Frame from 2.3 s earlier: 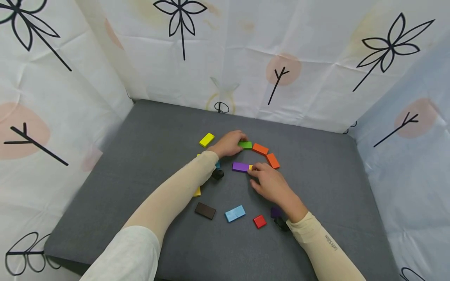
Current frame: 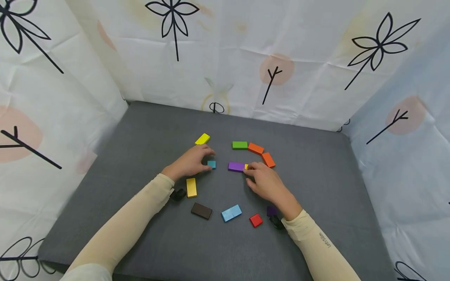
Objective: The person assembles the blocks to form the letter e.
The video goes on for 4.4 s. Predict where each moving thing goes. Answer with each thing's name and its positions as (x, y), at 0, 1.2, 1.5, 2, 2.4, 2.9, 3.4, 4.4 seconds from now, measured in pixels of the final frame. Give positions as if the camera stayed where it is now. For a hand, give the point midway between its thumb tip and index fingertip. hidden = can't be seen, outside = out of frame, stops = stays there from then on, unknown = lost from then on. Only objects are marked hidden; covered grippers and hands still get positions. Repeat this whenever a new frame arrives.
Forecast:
small teal block: (212, 164) (217, 162) (221, 164) stops
left hand: (211, 163) (217, 163) (221, 164) (223, 165) (224, 165) (225, 166) (225, 166) (203, 134)

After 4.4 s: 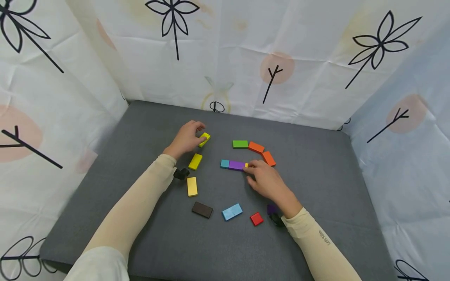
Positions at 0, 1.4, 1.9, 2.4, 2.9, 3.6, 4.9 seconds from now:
bright yellow block: (204, 139) (211, 137) (219, 139) (225, 144) stops
left hand: (203, 133) (209, 136) (218, 139) (224, 143) (225, 146) (225, 147) (201, 147)

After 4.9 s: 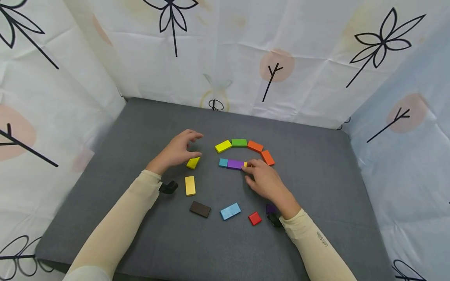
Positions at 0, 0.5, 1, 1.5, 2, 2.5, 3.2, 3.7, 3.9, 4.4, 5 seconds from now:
bright yellow block: (193, 162) (194, 160) (194, 161) (198, 159) (206, 159) (212, 159) (215, 160) stops
left hand: (200, 146) (193, 160) (193, 161) (197, 160) (205, 160) (212, 160) (214, 161) stops

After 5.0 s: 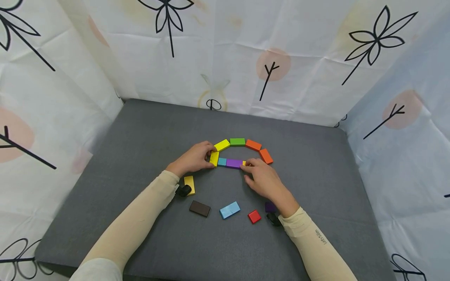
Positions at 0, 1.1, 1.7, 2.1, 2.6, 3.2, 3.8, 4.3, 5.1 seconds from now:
pale yellow block: (190, 185) (190, 185) (189, 185) (189, 186) (190, 185) (200, 179) (206, 175) (212, 176) (213, 175)
left hand: (214, 160) (192, 173) (187, 185) (186, 187) (188, 187) (198, 181) (204, 177) (210, 177) (211, 178)

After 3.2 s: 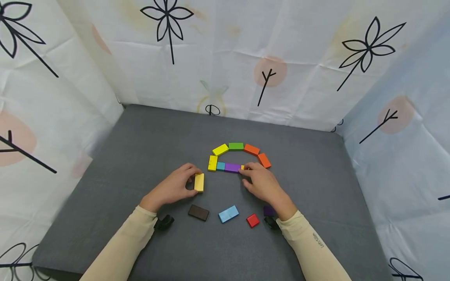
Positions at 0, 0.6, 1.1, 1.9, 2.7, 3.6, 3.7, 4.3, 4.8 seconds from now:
pale yellow block: (199, 183) (205, 179) (211, 179) stops
left hand: (197, 184) (203, 180) (209, 180) (210, 182) (211, 182) (207, 184) (206, 187) (206, 192) (206, 192)

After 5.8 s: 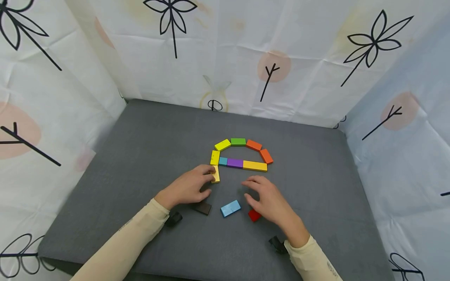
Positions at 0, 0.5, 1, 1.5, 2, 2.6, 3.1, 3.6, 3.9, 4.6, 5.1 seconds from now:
dark brown block: (202, 208) (202, 208) (200, 207) (201, 205) (201, 204) (209, 195) (215, 192) (219, 192) stops
left hand: (210, 187) (202, 194) (199, 206) (199, 206) (200, 206) (208, 198) (212, 194) (216, 197) stops
right hand: (242, 192) (244, 173) stops

